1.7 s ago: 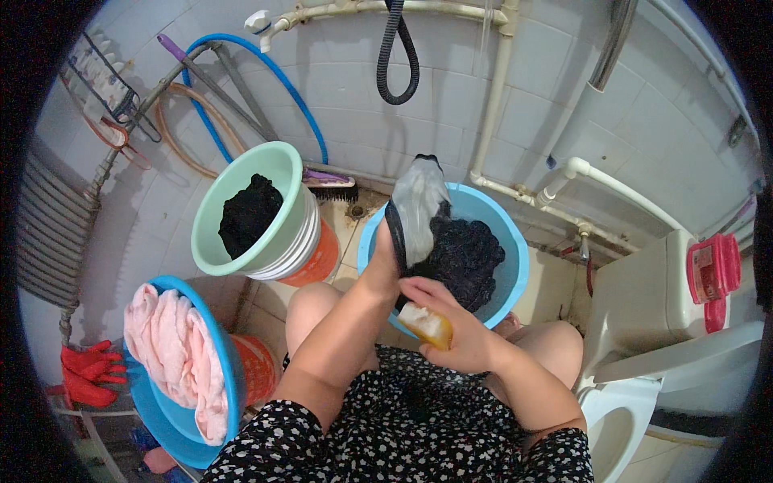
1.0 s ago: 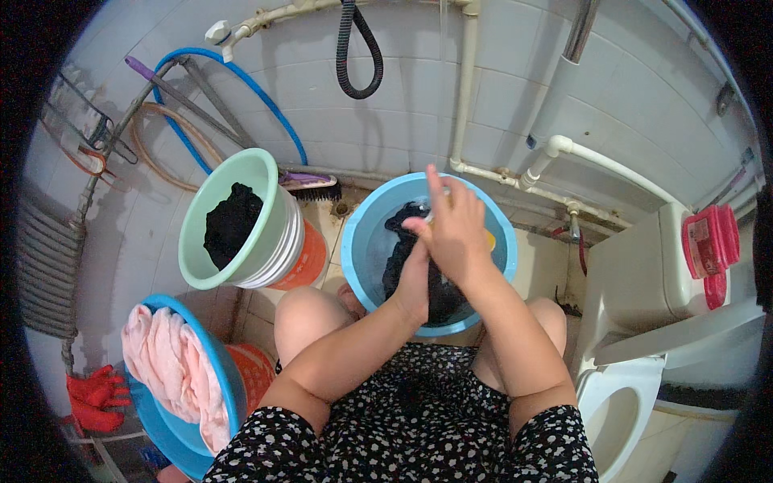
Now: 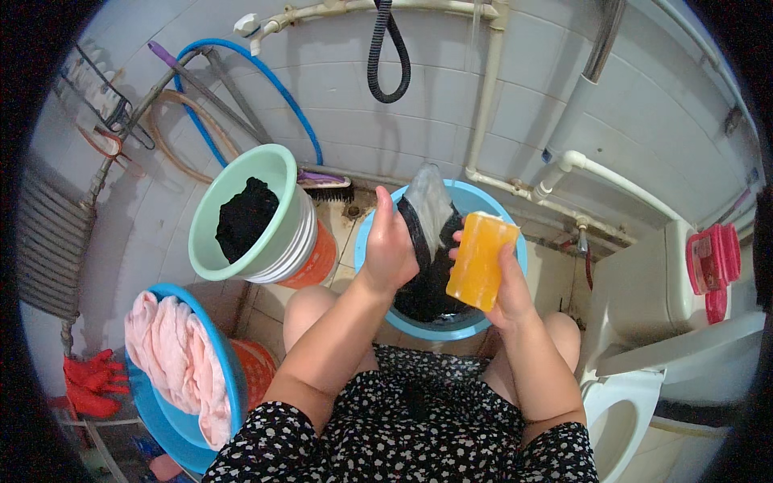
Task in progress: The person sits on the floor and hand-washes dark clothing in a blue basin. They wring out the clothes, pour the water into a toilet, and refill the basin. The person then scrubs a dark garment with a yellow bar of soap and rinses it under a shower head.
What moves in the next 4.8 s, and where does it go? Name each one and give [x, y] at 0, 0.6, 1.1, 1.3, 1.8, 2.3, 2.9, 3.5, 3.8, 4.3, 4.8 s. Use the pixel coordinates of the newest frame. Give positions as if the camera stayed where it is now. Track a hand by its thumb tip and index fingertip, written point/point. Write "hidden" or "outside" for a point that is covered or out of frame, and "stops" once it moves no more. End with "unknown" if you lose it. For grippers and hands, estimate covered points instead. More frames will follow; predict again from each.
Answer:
yellow bar of soap: [481, 260] [424, 308] [464, 325] [447, 325] [514, 327] [558, 300] [500, 294] [446, 232] [468, 236] [481, 245] [741, 236]
black garment with grey lining: [430, 242] [428, 229] [413, 238] [423, 243] [440, 263] [463, 259] [436, 240] [428, 225] [446, 218] [452, 238] [475, 251]
left hand: [380, 187]/[449, 192] [392, 186]/[442, 183] [407, 203]/[412, 189] [404, 207]/[424, 202] [443, 243]/[450, 240] [430, 216]/[450, 221] [405, 194]/[438, 188] [435, 220]/[479, 207] [403, 207]/[475, 193] [413, 204]/[471, 202] [419, 203]/[478, 200]
right hand: [508, 237]/[469, 223] [429, 326]/[419, 273] [459, 348]/[434, 281] [448, 354]/[417, 291] [514, 352]/[493, 265] [567, 315]/[549, 239] [478, 296]/[486, 255] [418, 248]/[459, 184] [437, 244]/[476, 188] [465, 239]/[494, 198] [736, 196]/[734, 185]

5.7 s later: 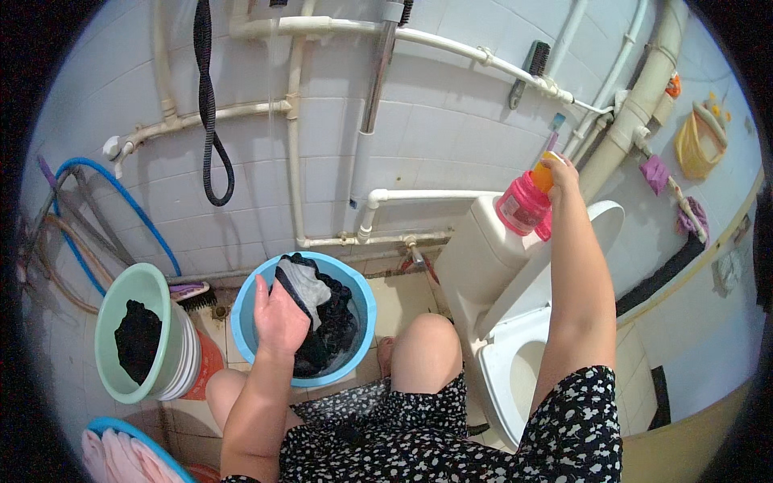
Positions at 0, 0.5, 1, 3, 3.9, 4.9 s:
black garment with grey lining: [312, 297] [299, 300] [249, 300] [246, 287] [288, 318] [327, 328]
left hand: [260, 273]/[296, 255] [245, 271]/[280, 255] [195, 273]/[226, 256] [196, 262]/[223, 244] [282, 295]/[296, 284] [292, 259]/[313, 262]
right hand: [541, 157]/[551, 154] [526, 125]/[525, 117] [323, 278]/[322, 278] outside [287, 278]/[281, 276] [289, 269]/[303, 273]

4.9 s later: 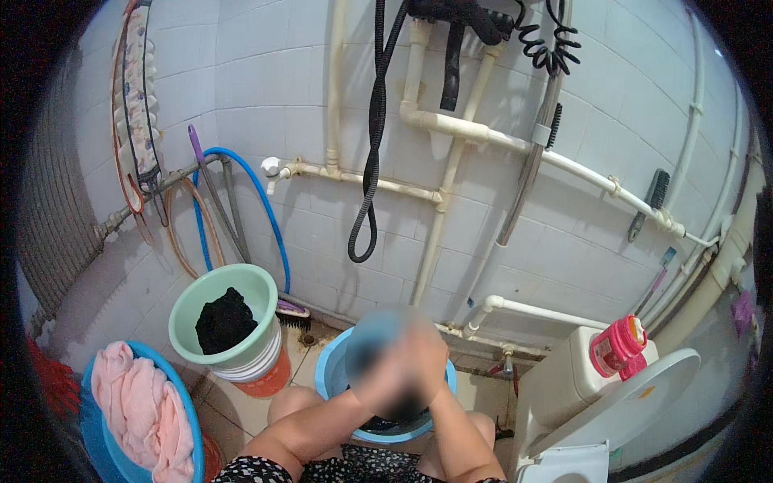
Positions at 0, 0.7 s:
black garment with grey lining: [399, 398] [402, 369]

